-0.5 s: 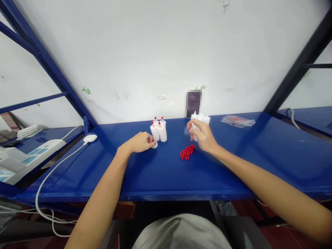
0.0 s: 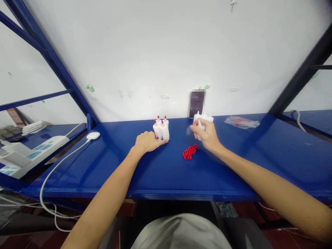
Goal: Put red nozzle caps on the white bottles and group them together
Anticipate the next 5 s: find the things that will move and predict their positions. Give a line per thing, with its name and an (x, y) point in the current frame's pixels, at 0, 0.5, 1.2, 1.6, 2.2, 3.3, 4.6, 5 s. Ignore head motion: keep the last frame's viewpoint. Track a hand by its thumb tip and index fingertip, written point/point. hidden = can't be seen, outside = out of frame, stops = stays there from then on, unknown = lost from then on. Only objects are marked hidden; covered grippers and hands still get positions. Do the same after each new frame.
small white bottle: (201, 127) (200, 126) (201, 140) (201, 135) (195, 144) (187, 142) hidden hidden
red nozzle cap: hidden hidden hidden (195, 137) (184, 142) (183, 144) hidden hidden
left hand: (168, 140)/(153, 144) (168, 135)/(153, 139) (165, 170)/(161, 169) (177, 149)/(174, 148) (183, 145)/(185, 140) (187, 147)/(184, 145) (186, 149)/(180, 147) (186, 147)/(186, 146)
right hand: (190, 126)/(195, 129) (189, 127)/(196, 131) (198, 149)/(202, 149) (197, 142)/(196, 142) (182, 143)/(184, 143) (187, 139)/(191, 147) (185, 142)/(188, 148) (181, 144)/(188, 150)

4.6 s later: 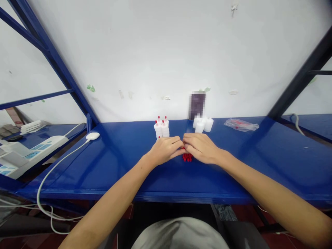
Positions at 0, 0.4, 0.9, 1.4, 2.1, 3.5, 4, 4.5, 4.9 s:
small white bottle: hidden hidden (195, 138) (197, 137) (198, 134) (185, 142) (168, 136) (154, 131) (157, 133)
red nozzle cap: hidden hidden hidden hidden (184, 152) hidden hidden (153, 128) hidden
left hand: (186, 151)/(180, 149) (186, 149)/(186, 148) (160, 133)/(158, 136) (162, 134)/(156, 137) (183, 152)/(184, 152) (182, 145)/(186, 141) (187, 147)/(188, 145) (156, 131)/(155, 130) (160, 132)/(158, 131)
right hand: (185, 144)/(188, 150) (181, 146)/(188, 152) (188, 131)/(188, 130) (188, 129)/(190, 134) (195, 124)/(193, 131) (181, 141)/(182, 149) (181, 141)/(186, 150) (188, 134)/(192, 135) (211, 118)/(212, 112)

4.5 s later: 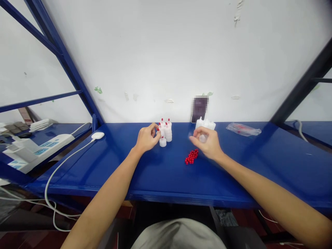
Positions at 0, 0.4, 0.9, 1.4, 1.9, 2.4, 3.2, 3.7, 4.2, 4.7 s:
small white bottle: hidden (201, 131) (201, 130) (200, 130) (197, 133) (198, 136) (193, 141) (194, 142) (156, 129) (160, 132)
red nozzle cap: hidden hidden hidden hidden (193, 149) (191, 149) (187, 140) (171, 132) (155, 124) hidden
left hand: (159, 132)/(158, 131) (163, 134)/(160, 133) (183, 150)/(184, 149) (184, 150)/(199, 147) (186, 148)/(193, 147) (188, 150)/(192, 149) (187, 143)/(188, 141) (187, 146)/(191, 144) (158, 127)/(156, 127) (163, 133)/(161, 129)
right hand: (190, 137)/(194, 138) (213, 122)/(214, 115) (200, 124)/(203, 119) (198, 126)/(201, 123) (197, 124)/(196, 127) (195, 127)/(195, 128) (186, 142)/(192, 146) (184, 142)/(192, 150) (191, 131)/(197, 142) (193, 128)/(192, 136)

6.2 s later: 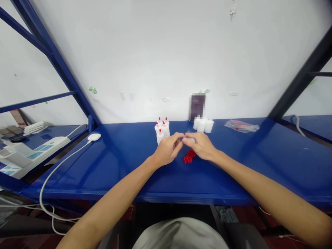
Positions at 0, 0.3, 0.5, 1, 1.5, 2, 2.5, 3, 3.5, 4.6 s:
small white bottle: (190, 140) (190, 141) (190, 140) (154, 128) (157, 130) hidden hidden hidden hidden hidden
small white bottle: hidden hidden hidden (201, 133) (202, 142) (200, 139) (196, 146) (194, 140) (189, 140) (187, 141)
red nozzle cap: hidden hidden hidden hidden (196, 150) (189, 142) (188, 143) (188, 140) (186, 133) (182, 137)
left hand: (183, 143)/(186, 140) (184, 146)/(187, 143) (185, 144)/(187, 141) (156, 125)/(154, 125) (160, 131)/(160, 127) (184, 147)/(189, 138) (184, 145)/(188, 142) (188, 142)/(188, 141) (186, 135)/(185, 135) (184, 139)/(184, 139)
right hand: (182, 139)/(188, 146) (181, 140)/(183, 147) (181, 139)/(186, 146) (189, 133)/(195, 138) (199, 150)/(195, 148) (190, 144)/(191, 144) (185, 147)/(188, 149) (184, 144)/(187, 148) (185, 140)/(187, 145) (183, 137)/(185, 140)

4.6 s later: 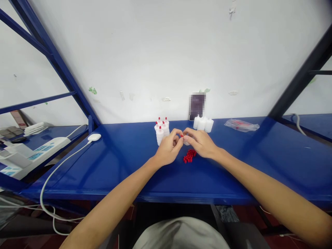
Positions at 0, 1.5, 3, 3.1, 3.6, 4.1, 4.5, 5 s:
small white bottle: (187, 140) (168, 141) stops
small white bottle: hidden (193, 137) (177, 136) (171, 132) (165, 136) (164, 133) hidden hidden
small white bottle: hidden hidden hidden hidden (201, 144) (200, 144) (197, 140) (198, 137)
red nozzle cap: (182, 136) (166, 136) stops
red nozzle cap: hidden (187, 149) (172, 134) (168, 130) hidden hidden hidden hidden
red nozzle cap: hidden hidden hidden hidden hidden (193, 149) (189, 142) (184, 140)
left hand: (184, 139)/(183, 138) (184, 150)/(188, 149) (175, 137)/(175, 135) (169, 134)/(169, 131) (167, 137)/(166, 134) (167, 135)/(166, 136) (175, 140)/(177, 134) (182, 143)/(184, 139)
right hand: (183, 137)/(185, 140) (190, 130)/(190, 139) (184, 136)/(189, 144) (186, 133)/(191, 142) (199, 152)/(197, 150) (198, 151)/(198, 152) (190, 145)/(190, 144) (184, 141)/(188, 140)

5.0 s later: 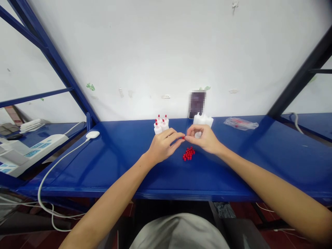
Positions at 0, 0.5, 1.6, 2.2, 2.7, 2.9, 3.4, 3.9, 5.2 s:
small white bottle: (198, 135) hidden (164, 131) (166, 134) hidden hidden hidden hidden hidden
small white bottle: hidden hidden hidden (197, 141) (195, 146) (188, 142) hidden hidden hidden
red nozzle cap: (184, 138) hidden (165, 127) hidden hidden hidden hidden hidden hidden
red nozzle cap: hidden hidden hidden (190, 147) (185, 142) hidden hidden hidden hidden
left hand: (182, 141)/(184, 137) (185, 145)/(187, 146) (165, 130)/(165, 127) (170, 134)/(170, 131) (184, 145)/(186, 141) (184, 146)/(184, 144) (184, 149)/(180, 150) (183, 146)/(185, 144) (181, 147)/(188, 144)
right hand: (184, 139)/(188, 138) (182, 146)/(186, 146) (194, 142)/(193, 143) (193, 149)/(192, 149) (184, 143)/(186, 145) (184, 145)/(183, 142) (185, 146)/(177, 140) (183, 144)/(181, 137) (209, 113)/(210, 112)

